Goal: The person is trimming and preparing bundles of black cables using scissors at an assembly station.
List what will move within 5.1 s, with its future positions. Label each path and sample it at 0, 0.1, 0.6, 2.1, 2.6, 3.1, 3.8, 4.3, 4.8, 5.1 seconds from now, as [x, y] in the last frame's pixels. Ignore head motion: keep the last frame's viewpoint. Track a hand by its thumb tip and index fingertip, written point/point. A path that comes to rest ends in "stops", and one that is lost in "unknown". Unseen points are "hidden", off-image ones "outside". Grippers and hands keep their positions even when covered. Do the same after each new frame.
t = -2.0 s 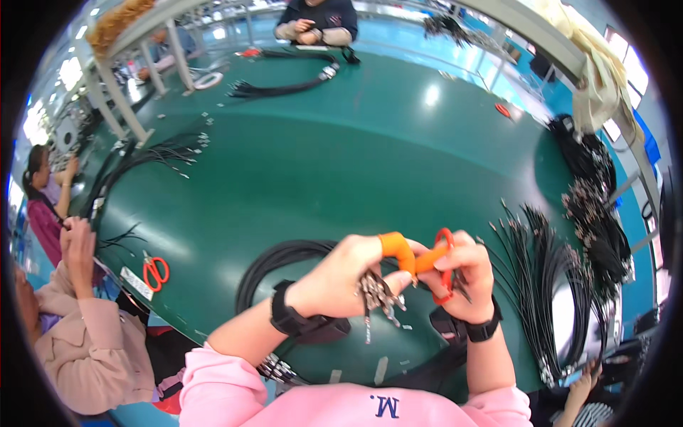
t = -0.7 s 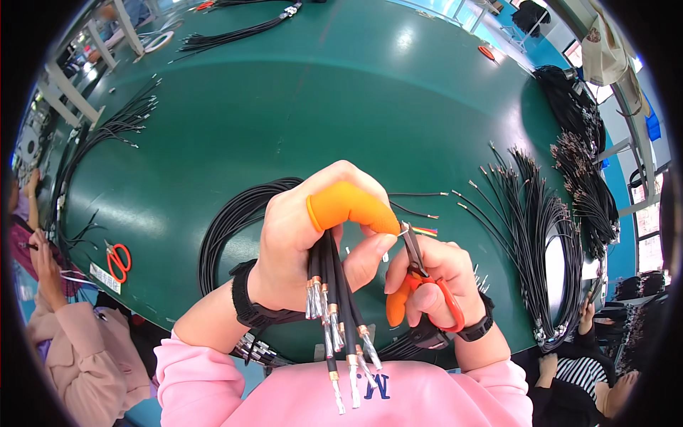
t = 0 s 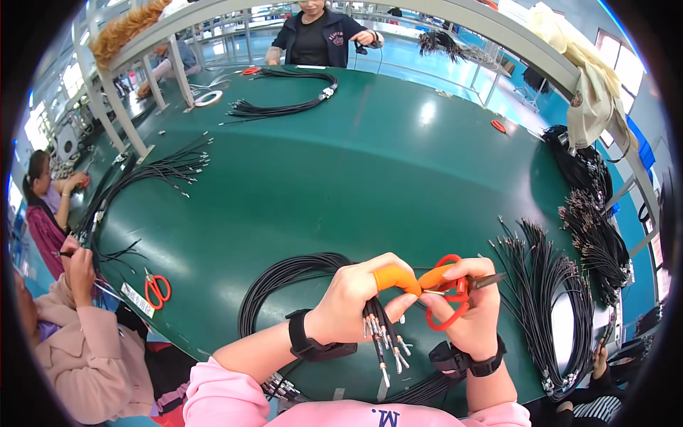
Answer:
red-handled scissors: [459, 288] [469, 282] [480, 256] [430, 269] [447, 310] [460, 333] [484, 306] [459, 299] [437, 302] [437, 307]
bundle of black cables with stripped ends: [280, 273] [276, 275] [302, 267] [304, 285] [298, 274] [293, 272] [313, 269] stops
left hand: [409, 299]/[410, 287] [411, 296]/[412, 286] [409, 297]/[407, 285] [391, 271]/[388, 250] [406, 295]/[404, 274] [416, 302]/[413, 282] [425, 303]/[418, 283] [419, 309]/[405, 295] [414, 310]/[415, 296] [417, 312]/[407, 296]
right hand: [427, 302]/[454, 272] [435, 292]/[459, 267] [470, 248]/[477, 235] [432, 270]/[431, 257] [414, 310]/[418, 296] [414, 344]/[423, 330] [438, 302]/[472, 292] [417, 332]/[445, 282] [402, 326]/[422, 283] [402, 326]/[422, 287]

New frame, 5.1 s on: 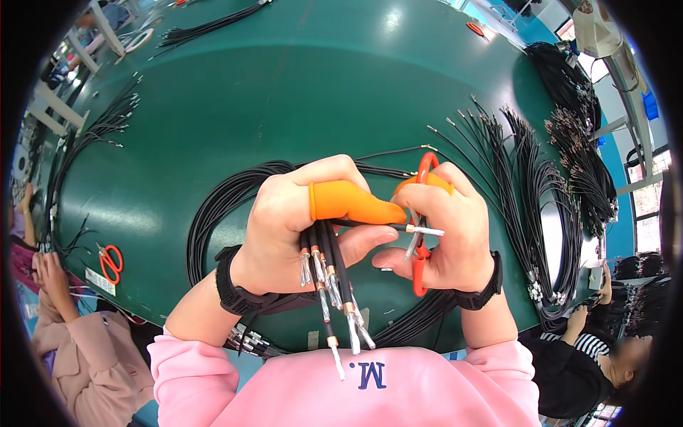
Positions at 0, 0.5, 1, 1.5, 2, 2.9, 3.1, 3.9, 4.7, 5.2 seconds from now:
red-handled scissors: [420, 230] [429, 233] [467, 221] [480, 235] [477, 235] [487, 216] [492, 211] [494, 215] [472, 232] [439, 227]
bundle of black cables with stripped ends: [226, 193] [226, 193] [198, 206] [191, 215] [190, 218] [223, 190] [226, 189] [228, 191] [199, 206] [181, 214]
left hand: [392, 243]/[374, 217] [391, 226]/[375, 203] [390, 234]/[392, 218] [397, 230]/[390, 214] [397, 228]/[396, 209] [395, 232]/[376, 205] [392, 234]/[376, 211] [395, 250]/[373, 225] [394, 249]/[380, 233] [389, 257]/[370, 257]
right hand: [374, 259]/[396, 201] [392, 281]/[412, 210] [420, 233]/[441, 224] [432, 237]/[448, 239] [415, 247]/[459, 228] [419, 243]/[472, 195] [425, 241]/[475, 187] [428, 257]/[490, 186] [418, 254]/[452, 235] [396, 282]/[417, 263]

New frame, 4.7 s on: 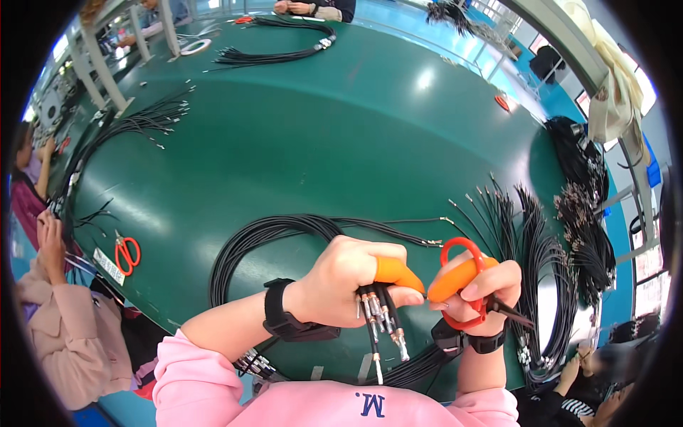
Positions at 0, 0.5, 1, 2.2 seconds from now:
red-handled scissors: [477, 294] [453, 287] [470, 279] [494, 281]
bundle of black cables with stripped ends: [254, 235] [231, 237] [238, 239] [288, 225]
left hand: [414, 301]/[405, 287] [411, 307]/[394, 306] [415, 280]/[405, 272] [407, 301]/[406, 278]
right hand: [434, 306]/[462, 294] [413, 326]/[433, 313] [420, 281]/[467, 266] [439, 299]/[483, 262]

